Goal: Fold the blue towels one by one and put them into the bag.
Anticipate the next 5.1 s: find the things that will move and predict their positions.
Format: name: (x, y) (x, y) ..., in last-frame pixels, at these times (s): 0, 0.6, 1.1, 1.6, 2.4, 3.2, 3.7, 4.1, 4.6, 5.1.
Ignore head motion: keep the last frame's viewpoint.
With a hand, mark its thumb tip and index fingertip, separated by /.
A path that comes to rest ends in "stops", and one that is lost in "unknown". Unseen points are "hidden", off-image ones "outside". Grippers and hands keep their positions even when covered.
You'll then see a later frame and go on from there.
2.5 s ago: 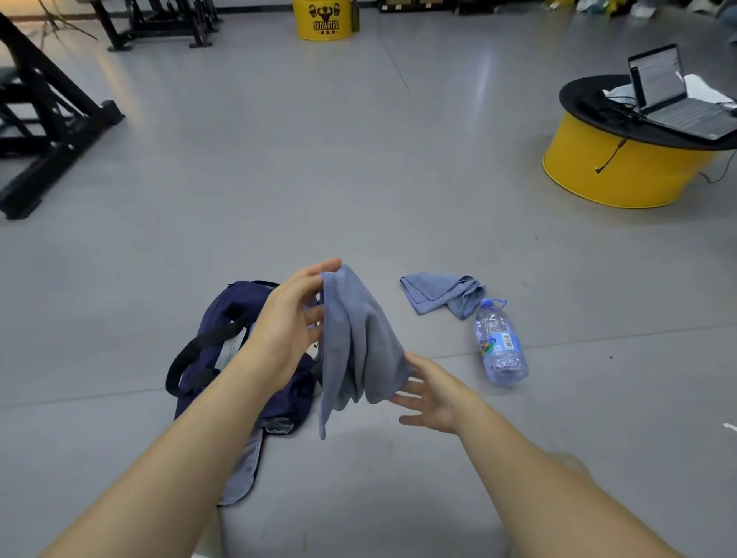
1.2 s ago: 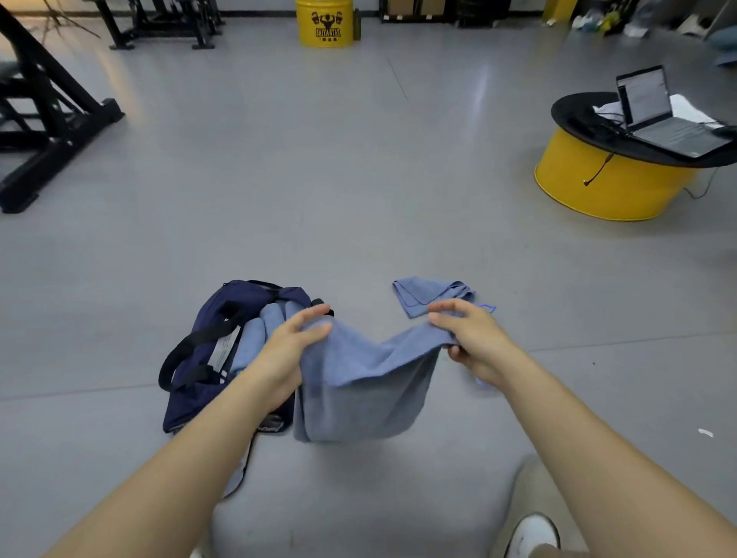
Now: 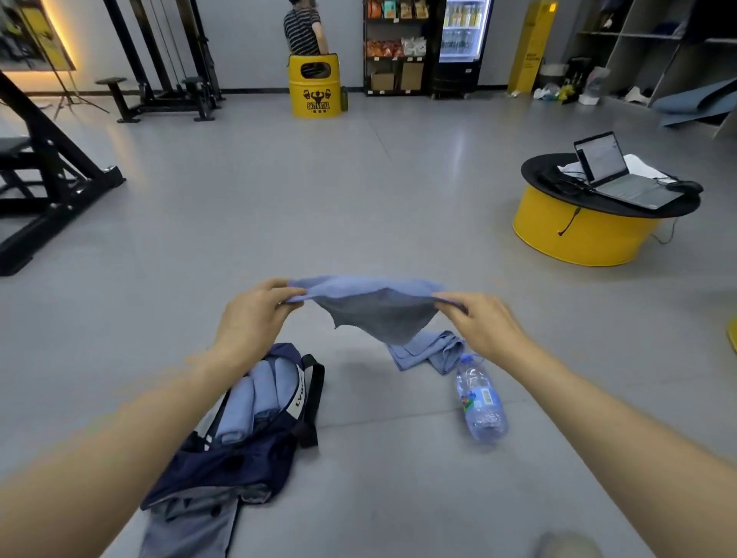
blue microfiber towel: (374, 306) (368, 514) (364, 491) (361, 468) (375, 457) (367, 454) (381, 462) (379, 436) (384, 422) (380, 426)
left hand: (294, 297)/(302, 291) outside (307, 473)/(308, 482) (306, 417)/(307, 422) (362, 492)/(357, 462) (330, 519)/(334, 488) (327, 515)/(331, 503) (328, 438)/(329, 439) (354, 398)/(351, 383) (363, 442)/(359, 417)
right hand: (442, 304)/(431, 301) outside (412, 474)/(409, 480) (391, 405)/(393, 412) (392, 498)/(399, 468) (405, 510)/(400, 481) (421, 533)/(412, 497) (424, 458)/(417, 451) (414, 397)/(419, 386) (395, 446)/(398, 421)

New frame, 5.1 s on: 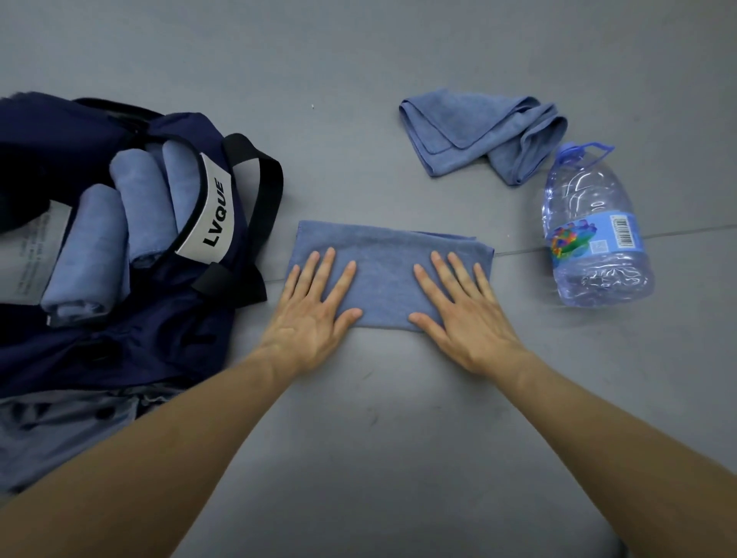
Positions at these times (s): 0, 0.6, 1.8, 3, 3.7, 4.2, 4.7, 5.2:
blue microfiber towel: (389, 276) (360, 314) (359, 306) (360, 296) (361, 292) (353, 307) (353, 302) (350, 309)
left hand: (356, 305)/(349, 260) (331, 305)/(342, 275) (320, 383)/(323, 372) (316, 363)/(343, 339) (322, 336)/(324, 319) (321, 326)/(333, 301) (338, 343)/(332, 309) (328, 320)/(316, 287)
right hand: (416, 312)/(421, 266) (358, 388)/(356, 355) (394, 396)/(383, 367) (402, 349)/(385, 324) (390, 360)/(384, 314) (382, 334)/(378, 290) (374, 359)/(385, 308) (376, 319)/(381, 301)

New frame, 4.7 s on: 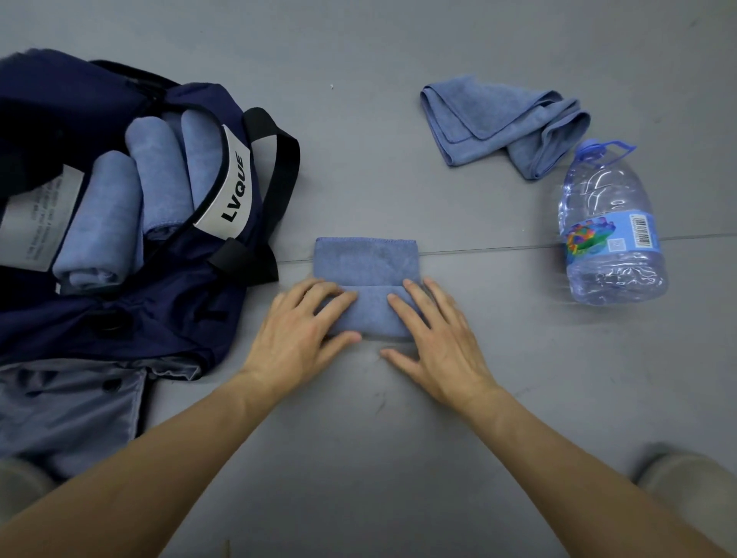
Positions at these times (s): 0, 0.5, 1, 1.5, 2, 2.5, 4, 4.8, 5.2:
blue microfiber towel: (366, 288) (364, 294) (357, 291) (346, 292) (175, 168) (89, 182) (206, 276) (170, 275) (170, 275)
left hand: (350, 327)/(345, 294) (343, 303)/(330, 271) (339, 284)/(339, 257) (336, 280)/(323, 248) (186, 157)/(191, 109) (103, 169)/(108, 127) (208, 287)/(245, 269) (202, 136)/(211, 142) (348, 230)/(359, 233)
right hand: (385, 345)/(397, 295) (390, 305)/(395, 288) (367, 316)/(362, 269) (337, 344)/(360, 279) (221, 285)/(232, 204) (194, 249)/(182, 233) (235, 285)/(225, 281) (441, 182)/(443, 161) (440, 188)/(445, 167)

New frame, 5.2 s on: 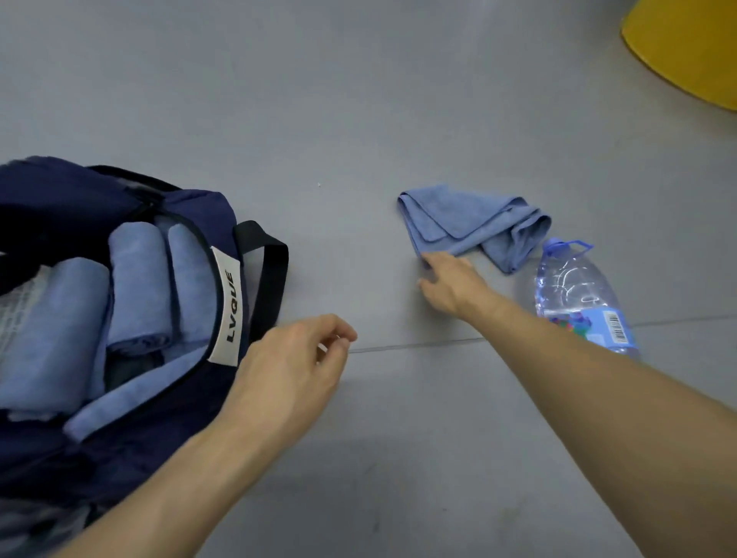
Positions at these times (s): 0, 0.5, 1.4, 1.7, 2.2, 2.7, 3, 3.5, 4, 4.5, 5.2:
blue microfiber towel: (472, 224) (400, 324) (423, 384) (433, 338) (570, 145) hidden (555, 233) (412, 436) (401, 381) (389, 334) (408, 371)
left hand: (340, 338)/(351, 339) (323, 367)/(334, 367) (409, 250)/(429, 262) unknown
right hand: (424, 280)/(427, 259) (391, 347)/(387, 307) (443, 315)/(465, 354) outside unknown

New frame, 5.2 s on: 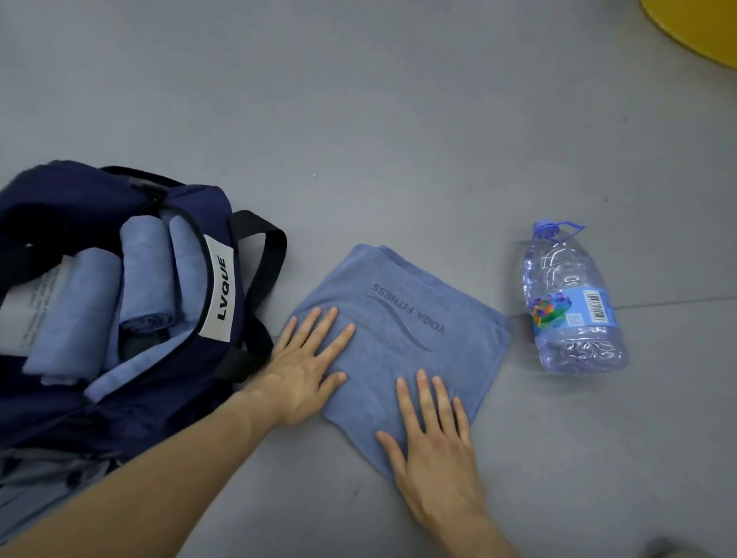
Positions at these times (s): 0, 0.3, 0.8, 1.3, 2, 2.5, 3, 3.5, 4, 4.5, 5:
blue microfiber towel: (397, 351) (373, 363) (369, 385) (371, 371) (374, 331) (382, 359) (368, 367) (367, 360) (365, 359) (365, 371) (366, 368)
left hand: (344, 370)/(347, 322) (331, 414)/(322, 364) (279, 487)/(296, 430) (283, 424)/(286, 418) (335, 314)/(338, 285) (344, 318)/(340, 282) (331, 472)/(342, 421) (324, 456)/(334, 419) (339, 457)/(328, 421) (328, 419)/(332, 390) (327, 413)/(349, 390)
right hand: (384, 429)/(404, 385) (400, 436)/(404, 381) (428, 493)/(418, 441) (446, 444)/(438, 430) (409, 330)/(414, 297) (410, 412)/(429, 382) (388, 461)/(388, 412) (370, 483)/(372, 423) (383, 451)/(376, 419) (376, 418)/(385, 394) (366, 459)/(368, 403)

